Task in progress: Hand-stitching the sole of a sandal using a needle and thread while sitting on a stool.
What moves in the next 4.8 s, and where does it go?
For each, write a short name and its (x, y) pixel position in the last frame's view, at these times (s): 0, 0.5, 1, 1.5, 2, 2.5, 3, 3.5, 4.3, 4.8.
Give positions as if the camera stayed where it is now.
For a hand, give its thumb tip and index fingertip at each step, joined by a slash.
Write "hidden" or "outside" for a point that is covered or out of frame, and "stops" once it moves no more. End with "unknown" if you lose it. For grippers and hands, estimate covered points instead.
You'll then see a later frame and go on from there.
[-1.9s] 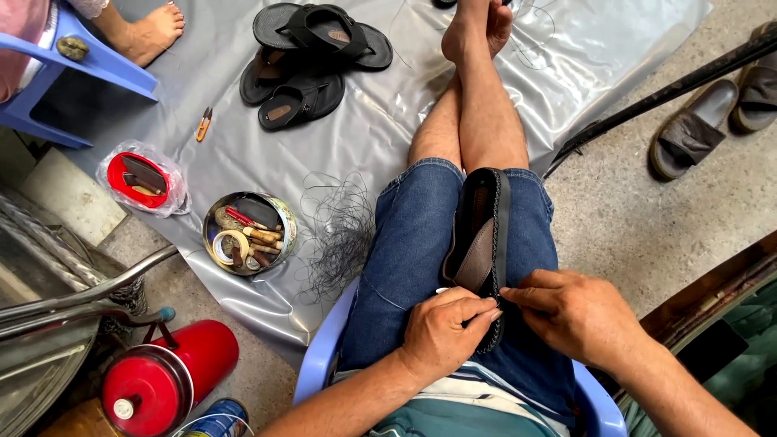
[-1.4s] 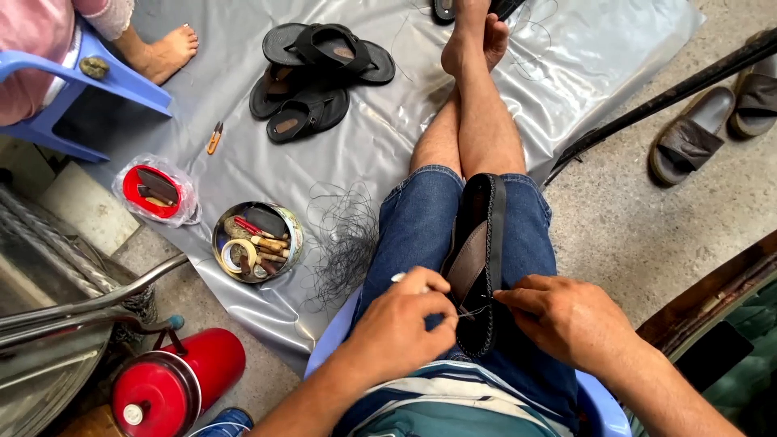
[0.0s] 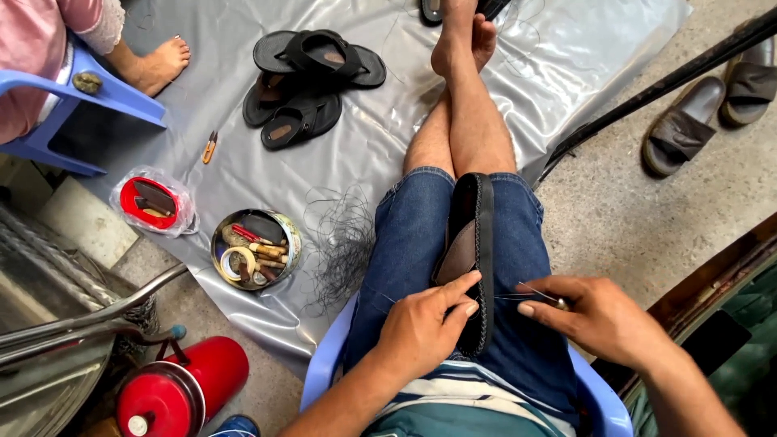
wooden-handled stitching awl: (552, 299) (519, 307) (673, 262) (519, 291) (527, 295) (525, 265) (502, 293) stops
stitching thread: (504, 297) (466, 309) (503, 287) (476, 305) (485, 299) (421, 279) (466, 297) (483, 297) hidden hidden
left hand: (470, 306)/(477, 273) (467, 330)/(466, 297) (451, 315)/(453, 319) (452, 360)/(465, 371) (465, 308)/(478, 294) (339, 251)/(356, 262) (475, 315)/(466, 290) (483, 307)/(482, 299) (491, 303)/(491, 295) (489, 301)/(488, 296)
right hand: (522, 313)/(514, 295) (491, 307)/(474, 305) (713, 203)/(706, 209) (500, 293)/(496, 290) (504, 295)/(499, 291) (537, 279)/(505, 262) (520, 301)/(490, 289) (522, 300)/(492, 289) (522, 305)/(501, 287) (516, 297)/(493, 286)

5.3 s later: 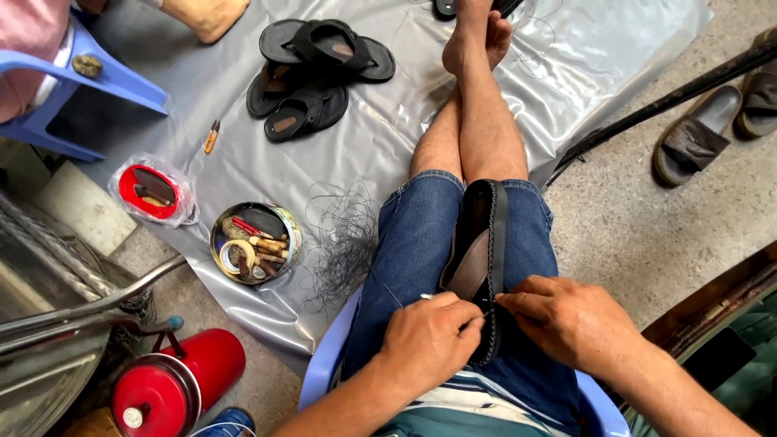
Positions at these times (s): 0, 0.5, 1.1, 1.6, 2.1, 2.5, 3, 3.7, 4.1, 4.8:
black sandal with brown strap: (477, 269) (481, 271) (477, 270) (475, 273) (477, 273) (477, 273) (477, 272) (480, 272) (541, 185) (365, 211)
wooden-handled stitching awl: (503, 305) (507, 303) (555, 292) (555, 310) (560, 272) (565, 275) (533, 301) (518, 199) (497, 235) (463, 294)
stitching thread: (481, 316) (484, 312) (509, 298) (487, 313) (476, 302) (499, 296) (489, 305) hidden hidden hidden
left hand: (479, 320)/(479, 317) (473, 305)/(487, 294) (481, 297)/(485, 291) (477, 323)/(475, 301) (454, 294)/(453, 303) (455, 324)/(455, 340) (496, 330)/(472, 286) (493, 327)/(489, 284) (336, 303)/(352, 319) (257, 231)/(271, 171)
right hand: (514, 315)/(498, 301) (515, 315)/(499, 300) (579, 320)/(544, 290) (531, 312)/(528, 321) (532, 259)/(530, 257) (548, 282)/(552, 245) (509, 298)/(501, 292) (481, 206)/(510, 173) (659, 200)/(646, 180) (426, 293)/(428, 268)

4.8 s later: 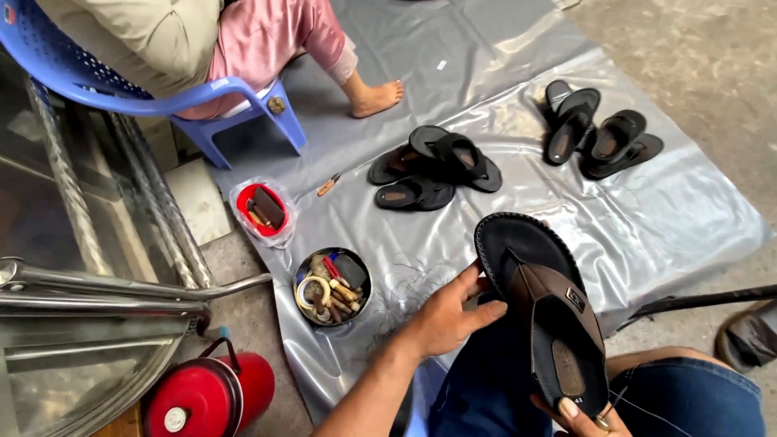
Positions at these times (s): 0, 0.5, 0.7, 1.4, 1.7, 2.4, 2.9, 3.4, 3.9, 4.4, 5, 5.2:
black sandal with brown strap: (546, 313) (537, 307) (549, 313) (634, 354) outside (627, 406) (623, 424) outside (609, 436) outside outside outside
wooden-handled stitching awl: (602, 421) (576, 403) (579, 409) outside outside (689, 415) (669, 398) (651, 382) (634, 368) (631, 370) outside outside
stitching thread: hidden hidden hidden (607, 390) outside hidden hidden hidden hidden hidden outside outside
left hand: (503, 306)/(504, 260) (508, 305)/(498, 255) (533, 315)/(521, 263) outside outside outside/(584, 391) outside/(597, 426) outside outside outside outside outside/(535, 369)
right hand: (564, 405)/(561, 381) (548, 389)/(550, 364) (548, 395)/(548, 372) outside/(671, 435) outside (672, 397)/(702, 353) (654, 382)/(663, 339) (622, 385)/(637, 343) (630, 374)/(648, 340) (622, 374)/(638, 339) outside/(707, 403) outside

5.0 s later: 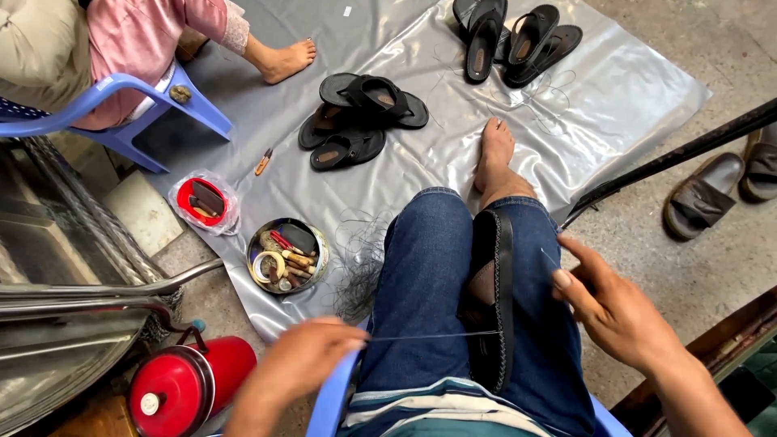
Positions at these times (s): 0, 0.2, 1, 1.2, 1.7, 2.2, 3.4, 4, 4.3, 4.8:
wooden-handled stitching awl: (561, 274) (553, 294) (537, 316) (533, 313) (515, 323) (513, 324) (512, 324) (504, 328) (505, 326) (535, 319)
stitching thread: (431, 336) (425, 335) (485, 332) (483, 333) (490, 336) (490, 335) hidden hidden (485, 334) (511, 325)
left hand: (358, 344)/(368, 339) (339, 298)/(354, 244) (466, 304)/(477, 294) (491, 342)/(485, 321) (498, 342)/(493, 330) (498, 338)/(495, 332) (504, 335)/(500, 329) (478, 349)/(478, 348) (477, 327)/(471, 315) (487, 325)/(504, 303)
right hand: (559, 275)/(553, 242) (523, 293)/(521, 280) (513, 332)/(505, 299) (548, 328)/(519, 306) (538, 334)/(506, 321) (541, 337)/(506, 322) (525, 335)/(505, 318) (519, 341)/(498, 324) (519, 340)/(500, 325) (575, 343)/(534, 314)

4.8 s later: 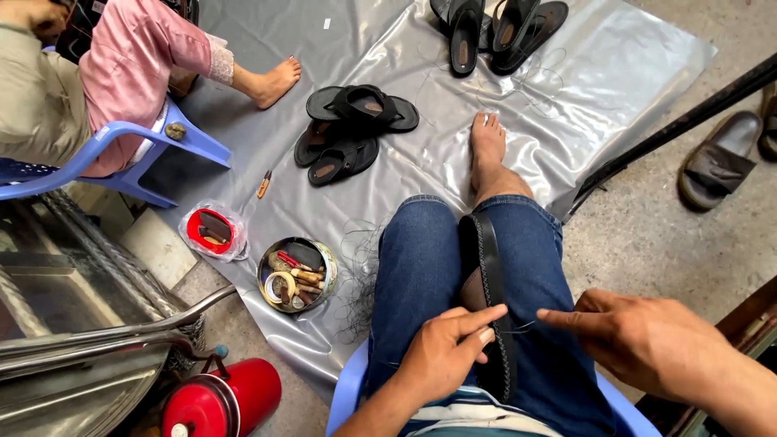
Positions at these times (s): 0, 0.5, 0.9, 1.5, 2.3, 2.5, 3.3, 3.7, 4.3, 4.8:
wooden-handled stitching awl: (540, 320) (549, 341) (504, 339) (554, 324) (548, 332) (559, 343) (511, 325) stops
stitching thread: (515, 330) (491, 337) (474, 337) (501, 328) (502, 330) (498, 335) (447, 334) (491, 333) hidden hidden
left hand: (488, 333)/(504, 308) (482, 367)/(482, 336) (467, 341)/(465, 317) (467, 363)/(474, 341) (481, 344)/(490, 327) (487, 363)/(489, 324) (395, 327)/(414, 311) (491, 341)/(490, 334) (505, 342)/(501, 332) (500, 340)/(497, 335)
right hand: (585, 342)/(539, 314) (521, 343)/(509, 346) (486, 346)/(482, 337) (548, 322)/(541, 288) (527, 334)/(513, 325) (527, 348)/(529, 354) (537, 337)/(502, 325) (538, 337)/(502, 323) (543, 344)/(519, 323) (540, 337)/(509, 322)

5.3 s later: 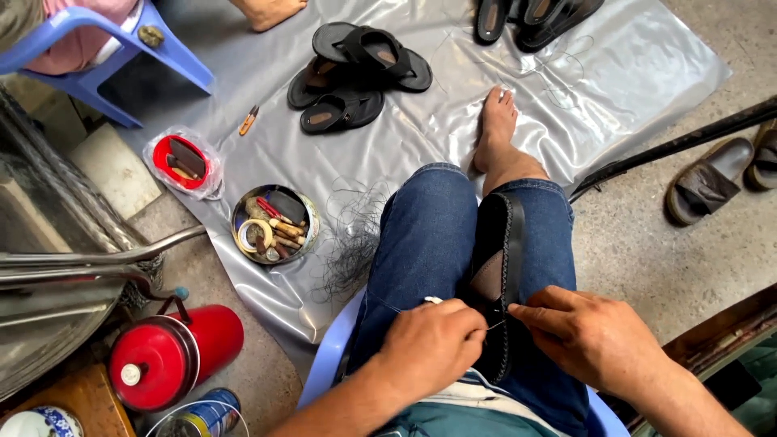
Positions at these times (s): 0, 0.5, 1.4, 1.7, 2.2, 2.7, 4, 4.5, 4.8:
wooden-handled stitching awl: (512, 316) (515, 313) (557, 324) (549, 329) (554, 288) (539, 313) (549, 337) (528, 306) (518, 308)
stitching thread: (493, 325) (500, 320) (493, 315) (491, 317) (485, 307) (497, 312) hidden (458, 318) (496, 315)
left hand: (481, 333)/(480, 334) (487, 318)/(496, 313) (474, 328)/(478, 315) (471, 341)/(476, 312) (458, 311)/(462, 304) (477, 343)/(474, 314) (498, 342)/(496, 346) (393, 291)/(399, 274) (501, 327)/(496, 314)
right hand: (532, 328)/(511, 310) (528, 328)/(510, 312) (524, 332)/(515, 320) (521, 331)/(523, 342) (514, 289)/(514, 297) (523, 317)/(520, 294) (525, 363)/(505, 333) (553, 325)/(522, 306) (541, 321)/(510, 305)

